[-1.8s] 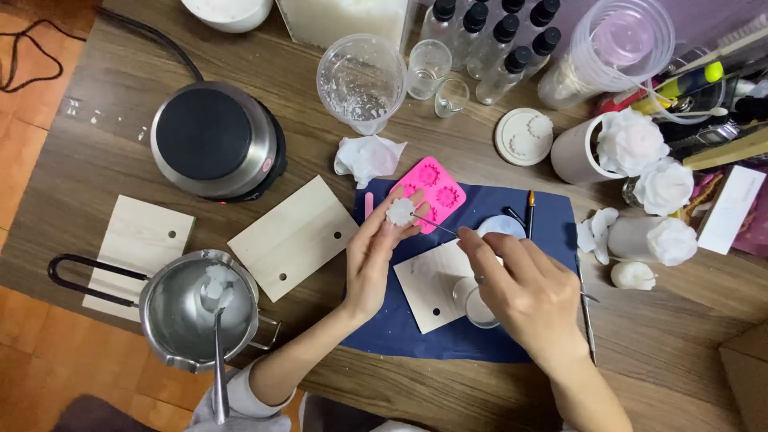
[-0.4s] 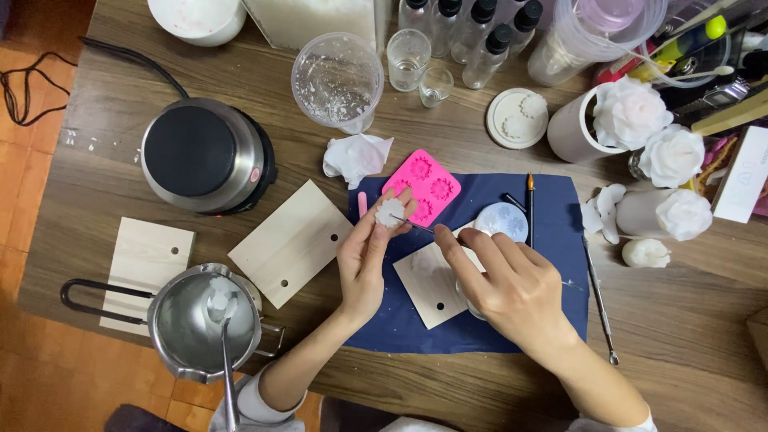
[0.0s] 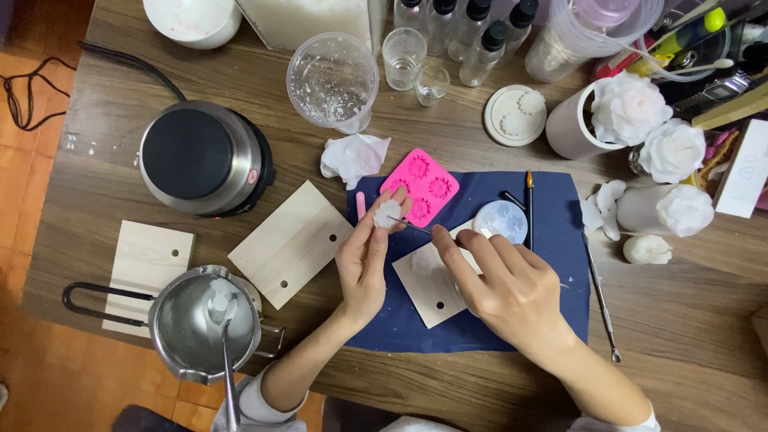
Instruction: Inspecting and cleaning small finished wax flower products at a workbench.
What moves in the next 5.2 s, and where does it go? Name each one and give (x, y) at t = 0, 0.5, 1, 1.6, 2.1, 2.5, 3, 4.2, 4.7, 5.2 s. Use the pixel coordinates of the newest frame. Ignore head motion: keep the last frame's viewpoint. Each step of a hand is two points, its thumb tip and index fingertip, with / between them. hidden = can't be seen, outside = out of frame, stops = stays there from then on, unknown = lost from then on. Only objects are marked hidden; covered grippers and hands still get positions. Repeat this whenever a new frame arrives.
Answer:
left hand: (380, 229)/(389, 188) (380, 237)/(378, 196) (384, 239)/(375, 194) (378, 241)/(372, 200) (371, 237)/(370, 202) (376, 236)/(375, 200) (378, 239)/(380, 201) (380, 240)/(387, 205) stops
right hand: (474, 249)/(438, 233) (472, 249)/(439, 235) (476, 254)/(437, 235) (464, 255)/(435, 236) (448, 257)/(436, 248) (436, 248)/(443, 255) (439, 252)/(439, 250) (454, 256)/(436, 240) (486, 263)/(434, 244) (485, 260)/(435, 242)

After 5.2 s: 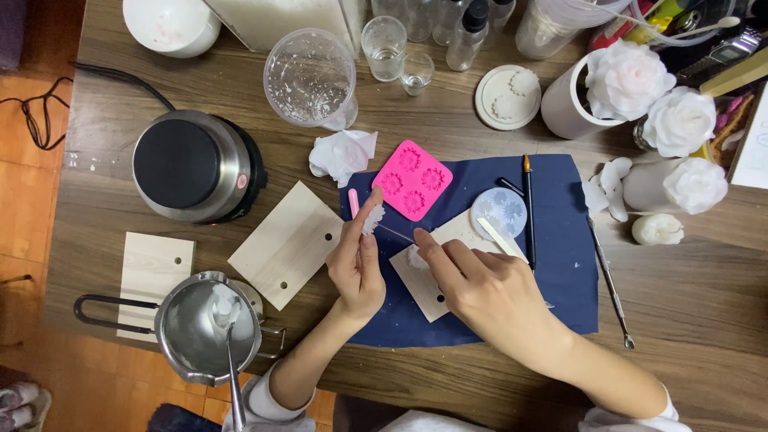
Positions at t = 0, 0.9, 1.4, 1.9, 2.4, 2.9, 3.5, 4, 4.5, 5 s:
small white wax flower: (373, 218) (373, 219) (371, 221) (373, 221) (371, 221) (375, 215) (373, 211) (369, 209) (377, 198) (409, 190)
thin metal sculpting tool: (407, 239) (408, 239) (403, 240) (404, 241) (406, 241) (408, 238) (407, 234) (407, 235) (363, 275) (225, 302)
left hand: (366, 235)/(371, 199) (367, 236)/(371, 200) (364, 236)/(370, 201) (364, 237)/(370, 202) (363, 236)/(367, 202) (364, 228)/(376, 196) (366, 226)/(374, 194) (362, 223)/(368, 192) (367, 209)/(382, 187) (384, 198)/(393, 176)
right hand: (476, 252)/(422, 236) (454, 252)/(422, 231) (458, 258)/(416, 237) (436, 258)/(417, 237) (449, 254)/(424, 244) (426, 256)/(424, 235) (432, 244)/(435, 262) (440, 247)/(437, 265) (405, 290)/(371, 265) (223, 302)/(269, 301)

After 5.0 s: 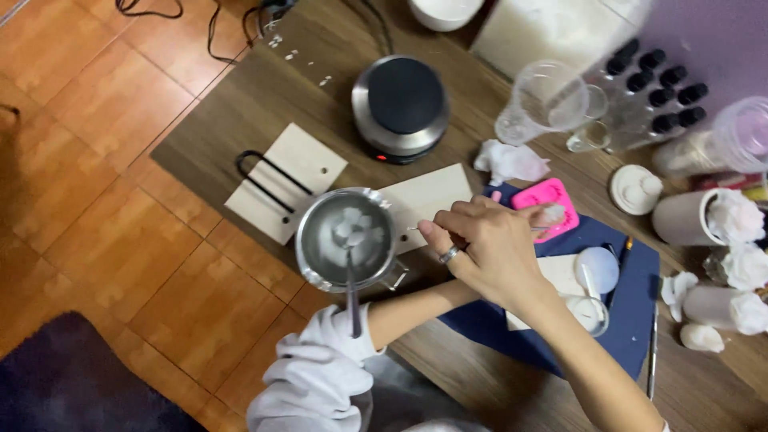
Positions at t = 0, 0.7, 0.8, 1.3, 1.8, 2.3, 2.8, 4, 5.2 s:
small white wax flower: (553, 215) (564, 221) (563, 220) (556, 214) (528, 204) (523, 219) (540, 213) stops
thin metal sculpting tool: (414, 228) (381, 234) (379, 234) (408, 217) (584, 245) (577, 242) (579, 237) (577, 237) (565, 240)
left hand: (530, 212)/(537, 199) (557, 224)/(568, 211) (553, 223)/(565, 212) (544, 215)/(549, 199) (518, 203)/(535, 197) (511, 219)/(523, 212) (531, 213)/(545, 217) (531, 223)/(540, 206) (532, 222)/(538, 203)
right hand: (427, 226)/(447, 245) (345, 243)/(394, 250) (348, 246)/(394, 246) (425, 234)/(404, 213) (599, 273)/(601, 261) (614, 266)/(589, 260) (605, 251)/(594, 248) (599, 253)/(591, 246) (587, 260)/(580, 243)

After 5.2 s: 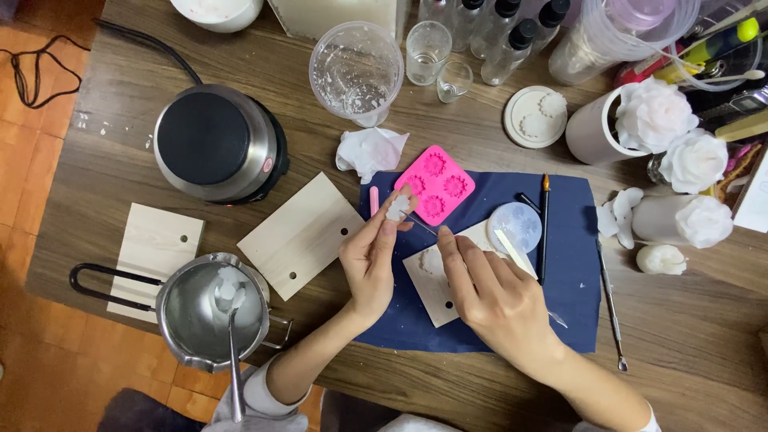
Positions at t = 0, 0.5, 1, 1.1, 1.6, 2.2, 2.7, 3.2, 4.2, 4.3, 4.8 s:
right hand: (462, 244)/(444, 230) (448, 248)/(445, 230) (481, 241)/(450, 230) (487, 244)/(449, 229) (478, 246)/(451, 240) (465, 241)/(449, 235) (466, 247)/(446, 242) (473, 254)/(449, 246) (474, 243)/(451, 240) (476, 244)/(452, 239) (478, 241)/(451, 232)

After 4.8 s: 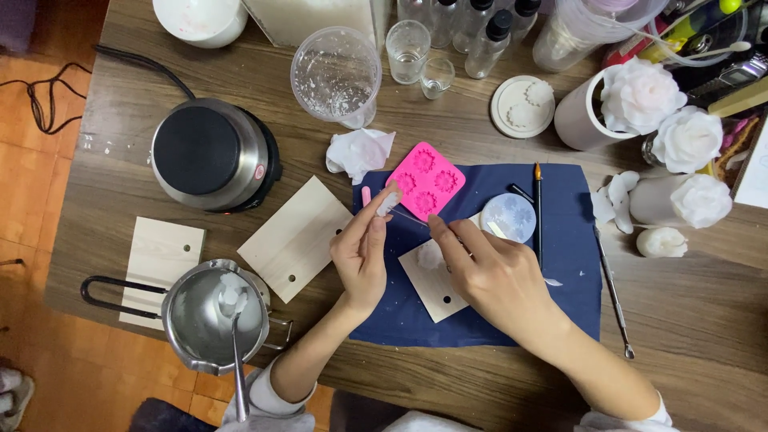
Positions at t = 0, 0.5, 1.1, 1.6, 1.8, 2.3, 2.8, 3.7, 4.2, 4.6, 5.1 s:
small white wax flower: (388, 204) (389, 200) (389, 209) (391, 209) (390, 210) (377, 212) (369, 215) (383, 195) (373, 215) (367, 212) (359, 208)
thin metal sculpting tool: (421, 221) (421, 219) (421, 224) (423, 226) (424, 226) (426, 236) (417, 207) (403, 165) (409, 190) (416, 191) (389, 199)
crumpled white tissue: (359, 152) (359, 152) (359, 152) (359, 152) (359, 152) (359, 152) (359, 152) (364, 155) (364, 167) (372, 164) (360, 163)
left hand: (378, 217)/(388, 190) (377, 209)/(387, 184) (378, 206)/(393, 187) (380, 206)/(394, 190) (379, 206)/(394, 190) (357, 200)/(379, 183) (356, 193)/(385, 187) (366, 174)/(383, 180) (371, 189)/(384, 200) (385, 184)/(396, 194) (376, 180)/(389, 190)
right hand: (463, 235)/(436, 228) (457, 231)/(439, 227) (463, 241)/(439, 229) (462, 244)/(443, 230) (463, 244)/(444, 232) (468, 252)/(445, 242) (471, 212)/(455, 200) (418, 167)/(434, 176) (445, 195)/(452, 207) (456, 200)/(451, 202) (434, 225)/(415, 201)

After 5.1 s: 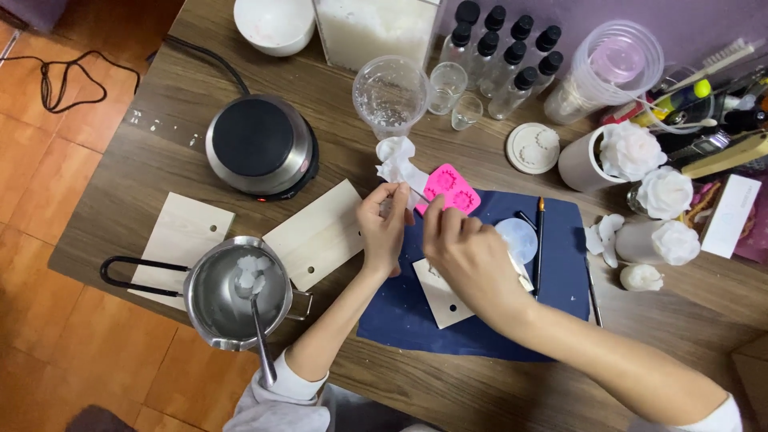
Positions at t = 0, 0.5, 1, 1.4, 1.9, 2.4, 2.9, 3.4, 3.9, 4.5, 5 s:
thin metal sculpting tool: (422, 198) (361, 180) (308, 164) (343, 224) (343, 252) (345, 244) (338, 244) (346, 246) (345, 246) (335, 241) (343, 243)
left hand: (407, 184)/(416, 196) (395, 192)/(397, 180) (416, 193)/(420, 181) (441, 209)/(447, 197) (458, 219)/(466, 208) (457, 225)/(469, 216) (455, 223)/(470, 217) (457, 223)/(469, 216) (465, 226)/(477, 217) (462, 225)/(471, 213) (460, 223)/(469, 211)
right hand: (458, 225)/(444, 203) (376, 212)/(359, 198) (335, 177)/(333, 172) (342, 219)/(330, 205) (357, 222)/(314, 206) (356, 209)/(306, 199) (348, 212)/(303, 203) (351, 217)/(312, 207) (348, 218)/(304, 210) (339, 210)/(295, 205) (344, 214)/(301, 207)

